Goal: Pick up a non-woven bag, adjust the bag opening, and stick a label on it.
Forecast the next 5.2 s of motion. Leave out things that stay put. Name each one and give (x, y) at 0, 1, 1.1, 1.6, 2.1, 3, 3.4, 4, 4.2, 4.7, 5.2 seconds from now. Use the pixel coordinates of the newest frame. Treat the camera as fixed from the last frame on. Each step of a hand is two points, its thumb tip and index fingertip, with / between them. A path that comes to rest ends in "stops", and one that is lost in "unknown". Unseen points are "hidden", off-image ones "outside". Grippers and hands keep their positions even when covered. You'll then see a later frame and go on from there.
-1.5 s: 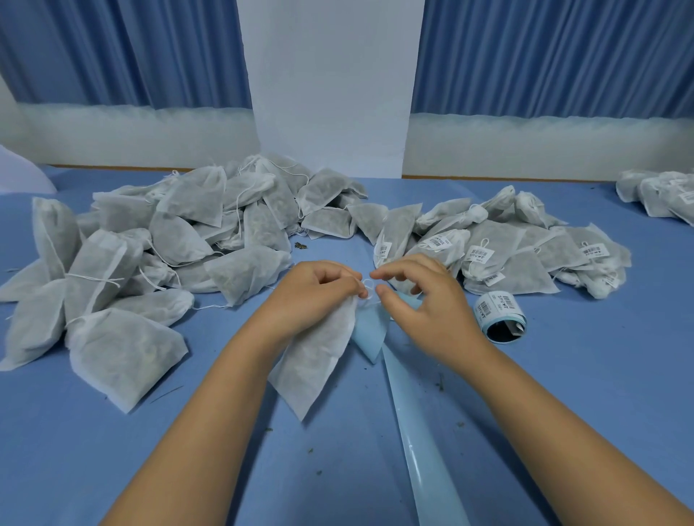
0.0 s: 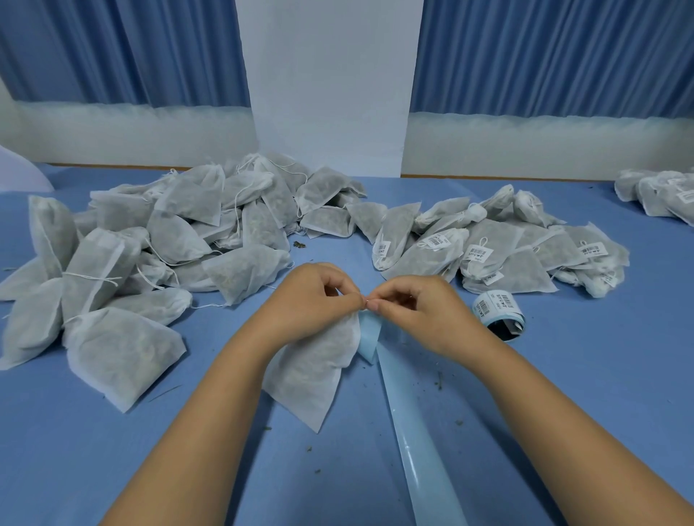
white non-woven drawstring bag: (312, 367) (321, 357) (321, 357) (321, 355) (316, 371) (324, 364) (342, 321) (353, 297) (323, 292) (319, 308) (314, 310)
label roll with blue backing strip: (398, 390) (398, 390) (398, 390) (398, 390) (398, 390) (398, 390) (398, 390) (398, 390) (398, 390) (421, 393) (412, 390)
left hand: (363, 301)/(360, 311) (361, 282)/(375, 285) (359, 282)/(374, 284) (356, 279)/(362, 285) (368, 297)/(371, 300) (372, 297)/(353, 311) (342, 241)/(335, 267) (348, 263)/(348, 266) (324, 260)/(324, 265) (348, 285)/(352, 290) (343, 283)/(347, 289)
right hand: (365, 304)/(363, 305) (376, 293)/(371, 287) (373, 293)/(367, 285) (377, 283)/(378, 285) (387, 275)/(386, 279) (399, 251)/(394, 258) (346, 301)/(346, 299) (372, 277)/(372, 275) (398, 266)/(409, 276) (382, 303)/(383, 286) (374, 301)/(375, 286)

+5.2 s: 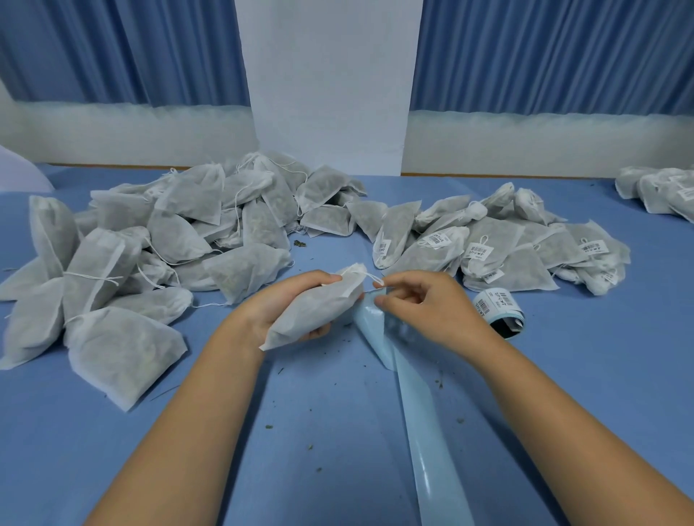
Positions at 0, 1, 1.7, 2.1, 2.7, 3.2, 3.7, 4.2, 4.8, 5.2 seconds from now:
white non-woven drawstring bag: (314, 309) (342, 325) (363, 324) (364, 327) (367, 318) (367, 264) (434, 211) stops
white non-woven drawstring bag: (246, 268) (246, 268) (246, 268) (246, 268) (246, 268) (246, 268) (269, 267) (340, 271) (349, 290) (339, 303)
white barcode label: (375, 293) (379, 259) (360, 272) (364, 282) (370, 275) (408, 244) (447, 212) stops
left hand: (344, 282)/(348, 288) (358, 285)/(356, 297) (364, 293)/(374, 288) (368, 277)/(373, 287) (366, 264)/(375, 279) (310, 234)/(320, 257) (266, 279)/(249, 272) (328, 277)/(335, 276) (376, 287)/(380, 253) (356, 291)/(357, 294)
right hand: (374, 299)/(375, 285) (398, 254)/(391, 250) (378, 279)/(374, 268) (386, 294)/(366, 283) (377, 277)/(369, 286) (404, 270)/(407, 267) (393, 270)/(382, 258) (378, 277)/(377, 257) (373, 283)/(368, 283) (382, 284)/(373, 283)

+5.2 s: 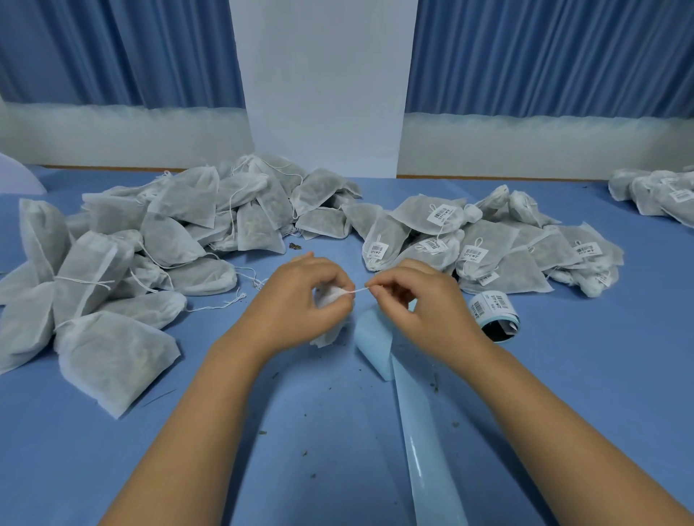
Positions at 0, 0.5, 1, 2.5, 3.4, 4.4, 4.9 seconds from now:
white non-woven drawstring bag: (331, 309) (327, 340) (321, 365) (328, 354) (329, 353) (325, 352) (321, 369)
left hand: (351, 294)/(351, 297) (354, 270)/(371, 261) (369, 309)/(377, 322) (362, 281)/(368, 293) (366, 284)/(365, 291) (359, 280)/(374, 282) (378, 307)/(377, 303)
right hand: (377, 288)/(368, 287) (370, 288)/(361, 282) (392, 267)/(381, 254) (366, 296)/(384, 285) (368, 291)/(367, 300) (372, 288)/(366, 280) (372, 281)/(372, 283)

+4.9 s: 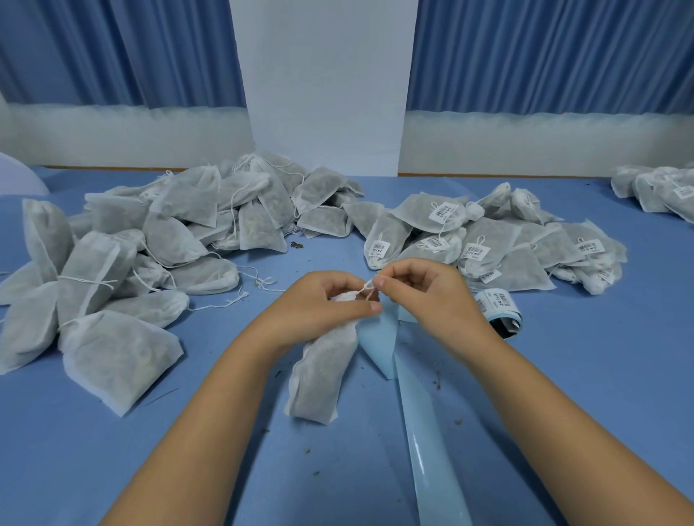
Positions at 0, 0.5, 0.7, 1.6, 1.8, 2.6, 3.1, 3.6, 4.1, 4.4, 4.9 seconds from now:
white non-woven drawstring bag: (323, 367) (320, 368) (321, 367) (353, 342) (347, 318) (337, 300) (340, 330) (325, 313) (322, 313) (325, 317) (306, 309)
label roll with blue backing strip: (411, 392) (411, 392) (411, 392) (411, 392) (411, 392) (411, 392) (434, 395) (432, 396) (428, 395) (415, 400) (410, 400)
white barcode label: hidden hidden hidden hidden hidden hidden (390, 314) (373, 299) (371, 295) (370, 294) (370, 304)
left hand: (379, 305)/(379, 301) (375, 293)/(380, 308) (375, 291)/(381, 305) (363, 281)/(359, 293) (344, 249)/(341, 268) (329, 263)/(328, 269) (357, 300)/(367, 309) (345, 287)/(362, 293) (342, 284)/(358, 291) (344, 284)/(355, 292) (344, 277)/(351, 289)
right hand: (373, 280)/(373, 281) (397, 260)/(395, 266) (397, 260)/(396, 266) (392, 252)/(390, 255) (355, 295)/(355, 293) (387, 274)/(389, 274) (384, 312)/(400, 300) (376, 314)/(375, 284) (368, 308)/(367, 284) (369, 297)/(372, 283) (378, 304)/(368, 289)

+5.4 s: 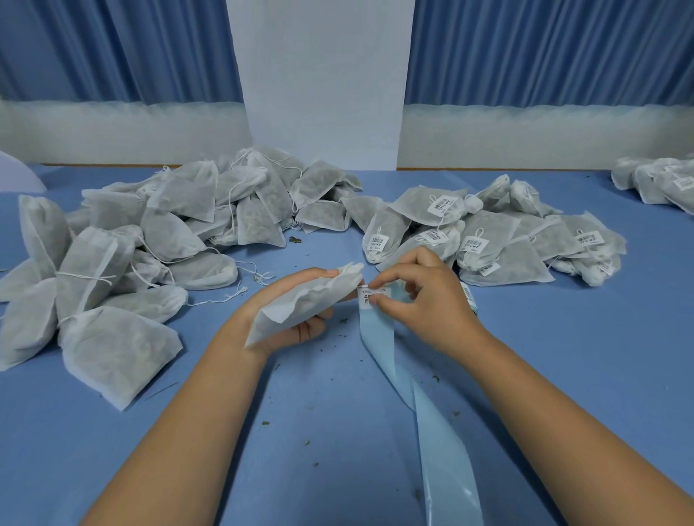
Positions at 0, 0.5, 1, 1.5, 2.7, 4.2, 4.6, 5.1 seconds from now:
white non-woven drawstring bag: (305, 304) (308, 307) (334, 348) (354, 341) (358, 317) (350, 324) (362, 314) (339, 297)
white barcode label: (374, 297) (371, 282) (382, 237) (400, 230) (414, 222) (373, 273) (367, 277) (332, 250)
left hand: (334, 274)/(342, 281) (338, 278)/(342, 285) (366, 298)/(373, 289) (365, 287)/(362, 300) (359, 292)/(357, 296) (362, 263)/(352, 263) (359, 266)/(356, 259) (322, 245)/(327, 250)
right hand: (368, 296)/(368, 286) (381, 289)/(384, 286) (370, 281)/(378, 232) (379, 269)/(395, 225) (400, 245)/(410, 217) (361, 283)/(375, 248) (377, 272)/(372, 249) (353, 292)/(376, 276)

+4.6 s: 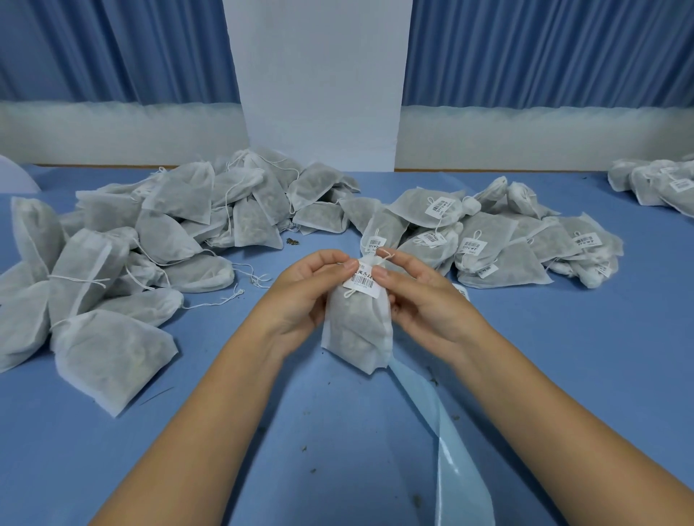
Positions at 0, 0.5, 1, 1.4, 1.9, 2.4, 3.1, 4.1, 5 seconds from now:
white non-woven drawstring bag: (359, 318) (337, 300) (492, 199) (519, 222) stops
white non-woven drawstring bag: (200, 273) (200, 273) (200, 273) (194, 273) (208, 271) (246, 288) (246, 303) (319, 326) (311, 325)
white barcode label: (364, 280) (329, 252) hidden hidden hidden hidden hidden hidden hidden
left hand: (357, 268)/(353, 262) (318, 248)/(324, 252) (271, 281)/(275, 275) (263, 284)/(267, 279) (337, 261)/(344, 263) (353, 271)/(370, 248) (348, 285)/(354, 293) (352, 281)/(358, 301) (352, 278)/(360, 285)
right hand: (374, 275)/(370, 252) (350, 296)/(373, 278) (394, 258)/(403, 213) (380, 278)/(365, 272) (373, 287)/(363, 272) (369, 273)/(358, 280) (381, 273)/(397, 214) (361, 299)/(358, 271) (369, 281)/(357, 283)

